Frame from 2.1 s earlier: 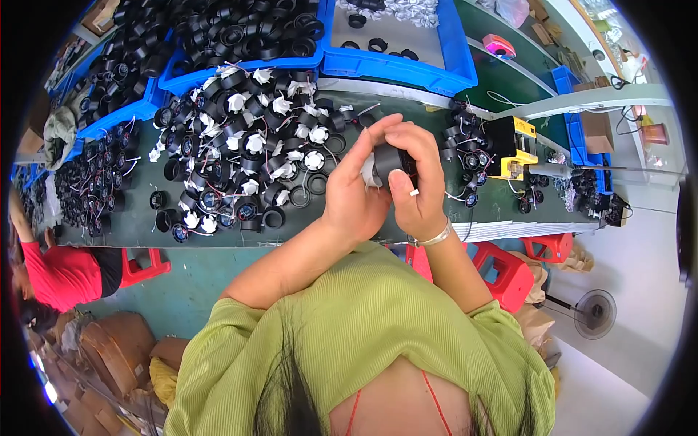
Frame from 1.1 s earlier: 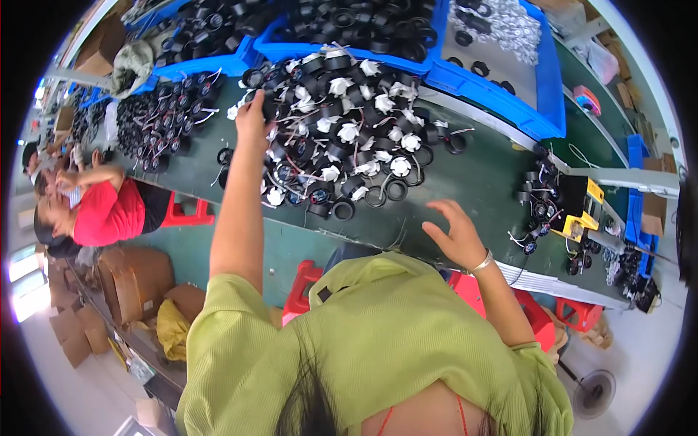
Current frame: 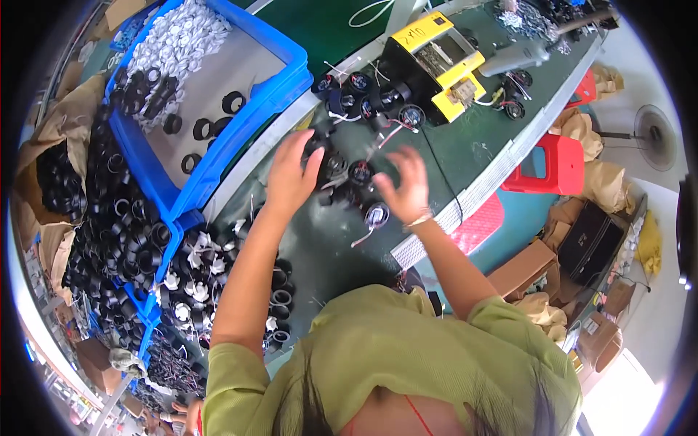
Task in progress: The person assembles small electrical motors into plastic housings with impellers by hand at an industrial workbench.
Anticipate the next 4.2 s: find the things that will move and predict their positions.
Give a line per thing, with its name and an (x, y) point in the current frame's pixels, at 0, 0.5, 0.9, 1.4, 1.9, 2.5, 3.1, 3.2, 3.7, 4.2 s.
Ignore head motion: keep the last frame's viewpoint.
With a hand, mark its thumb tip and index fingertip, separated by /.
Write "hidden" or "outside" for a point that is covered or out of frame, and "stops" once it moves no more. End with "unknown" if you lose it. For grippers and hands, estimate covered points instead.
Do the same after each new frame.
black wired motor housing: (411, 116) (411, 116) (411, 116) (380, 134) (392, 149) (313, 175) (254, 353) (242, 364) (223, 366) (240, 332)
white plastic impeller: hidden hidden hidden hidden hidden (239, 198) (237, 337) (227, 353) (219, 368) (236, 328)
black wired motor housing: hidden hidden (282, 163) (254, 196) stops
left hand: (322, 153)/(313, 132) (363, 116)/(354, 93) (324, 189)/(320, 162) (209, 101)/(203, 94) (203, 69)/(193, 66) (211, 180)/(239, 172) (203, 331)/(210, 308) (194, 348)/(199, 326) (198, 376)/(192, 332) (229, 330)/(220, 305)
right hand: (374, 179)/(389, 153) (368, 139)/(381, 111) (358, 179)/(358, 162) (372, 140)/(373, 121) (381, 150)/(385, 138) (316, 176)/(309, 148) (250, 376)/(226, 355) (246, 396)/(218, 368) (230, 394)/(204, 368) (249, 352)/(220, 323)

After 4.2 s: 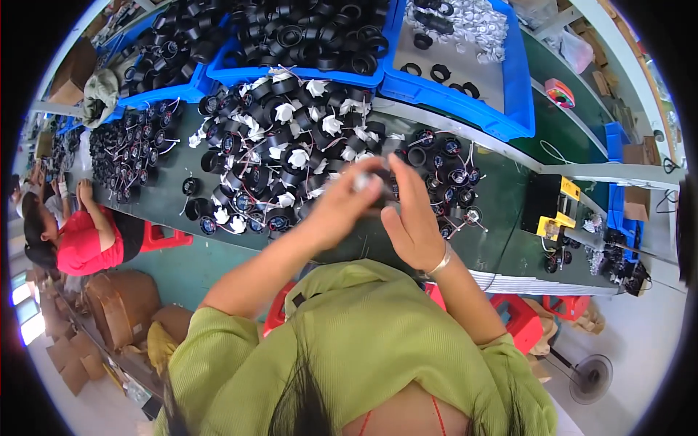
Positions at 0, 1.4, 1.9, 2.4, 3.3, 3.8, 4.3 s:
black wired motor housing: (471, 216) (504, 196) (552, 150) (497, 203) (298, 129) hidden hidden
white plastic impeller: hidden hidden (476, 112) (455, 192) hidden hidden hidden
black wired motor housing: hidden hidden hidden hidden hidden (480, 173) (500, 192)
left hand: (371, 174)/(368, 152) (447, 51)/(451, 45) (466, 81)/(492, 105) (437, 143)/(495, 146) (265, 111)/(269, 114) (328, 38)/(306, 27) (422, 35)/(414, 26)
right hand: (389, 208)/(401, 163) (487, 214)/(502, 196) (550, 162)/(532, 142) (488, 216)/(488, 182) (449, 186)/(470, 170) (474, 173)/(484, 165) (494, 193)/(500, 181)

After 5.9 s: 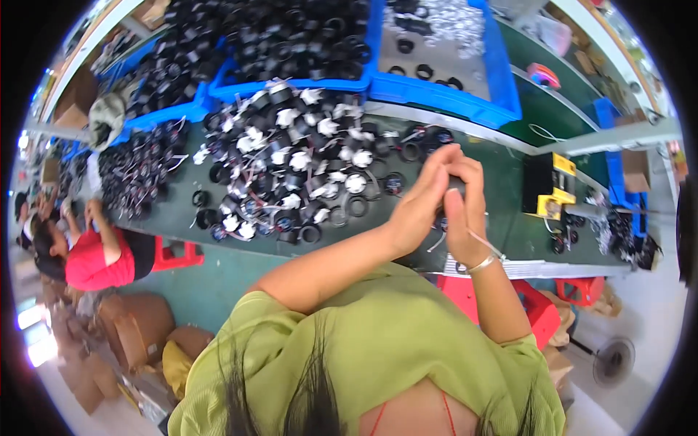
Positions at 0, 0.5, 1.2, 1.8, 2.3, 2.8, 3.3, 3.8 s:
black wired motor housing: hidden hidden (443, 161) (504, 153) (480, 163) (450, 192) (424, 207) (414, 230)
white plastic impeller: hidden hidden hidden (465, 68) (424, 142) (403, 178) (391, 203) (396, 212)
left hand: (439, 169)/(453, 147) (259, 90)/(248, 88) (444, 73)/(439, 63) (470, 57)/(470, 70) (421, 118)/(433, 128) (402, 146)/(400, 153) (378, 168)/(399, 173) (380, 198)/(424, 171)
right hand: (446, 191)/(448, 166) (426, 191)/(434, 176) (442, 169)/(447, 154) (510, 161)/(506, 145) (468, 177)/(485, 146) (434, 219)/(457, 163) (391, 229)/(420, 182) (384, 253)/(411, 202)

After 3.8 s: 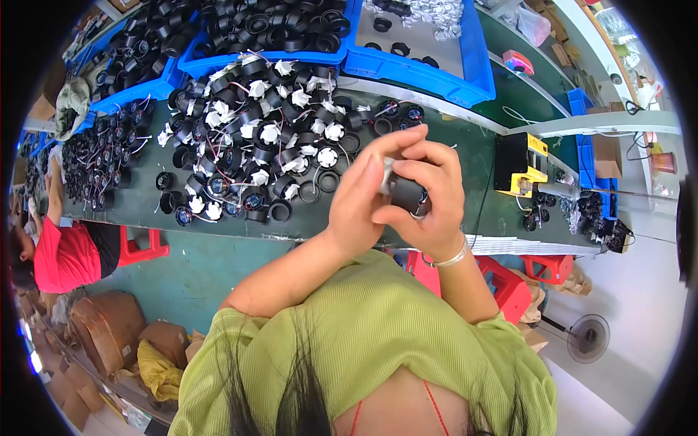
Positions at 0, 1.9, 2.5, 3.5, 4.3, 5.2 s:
black wired motor housing: hidden (466, 143) (462, 134) (457, 160) (370, 159) hidden
white plastic impeller: hidden hidden (392, 62) (431, 150) (357, 160) hidden
black wired motor housing: hidden hidden hidden hidden (413, 98) (405, 120)
left hand: (373, 159)/(415, 135) (377, 14)/(371, 6) (404, 70)/(399, 62) (430, 124)/(448, 125) (356, 135)/(373, 127) (391, 44)/(385, 32)
right hand: (375, 219)/(402, 165) (471, 149)/(467, 137) (465, 142)/(461, 124) (449, 158)/(457, 144) (364, 171)/(367, 141) (400, 137)/(399, 112)

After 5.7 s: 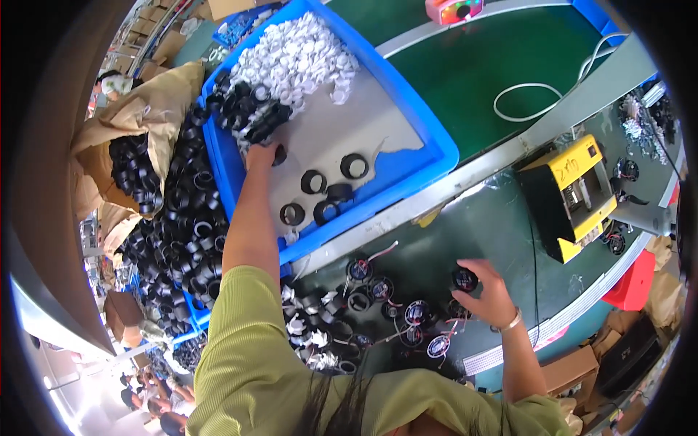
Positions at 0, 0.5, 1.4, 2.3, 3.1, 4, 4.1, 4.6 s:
black wired motor housing: (466, 279) (460, 287) (475, 316) (485, 296) (313, 401) outside outside outside
white plastic impeller: hidden hidden hidden hidden (299, 392) outside outside hidden
left hand: (276, 144)/(266, 150) (307, 162)/(302, 162) (298, 200)/(297, 198) (336, 127)/(324, 122) (275, 381)/(283, 377) outside outside outside/(303, 419)
right hand: (459, 294)/(464, 263) (451, 298)/(460, 265) (478, 317)/(480, 276) (490, 307)/(494, 275) (299, 428)/(281, 399) outside outside outside

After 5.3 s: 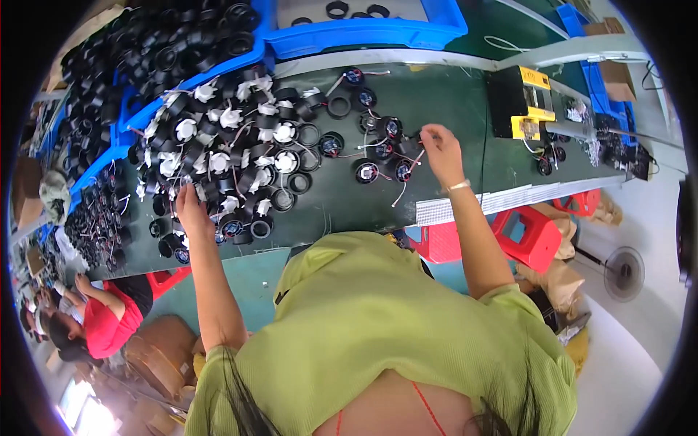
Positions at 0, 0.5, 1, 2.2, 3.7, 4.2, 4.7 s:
black wired motor housing: (364, 98) (375, 95) (411, 97) (385, 188) (180, 101) hidden hidden
white plastic impeller: hidden hidden hidden (346, 167) (172, 96) hidden hidden
black wired motor housing: (389, 128) (389, 128) (389, 128) (389, 128) (389, 128) (403, 108) (451, 118)
left hand: (188, 186)/(186, 183) (248, 49)/(223, 34) outside (299, 121)/(351, 75) (172, 110)/(167, 112) (253, 19)/(238, 10) outside
right hand: (417, 135)/(419, 130) (370, 107)/(381, 79) (409, 114)/(410, 86) (394, 185)/(393, 130) (387, 137)/(384, 131) (401, 117)/(406, 94) (453, 124)/(459, 110)

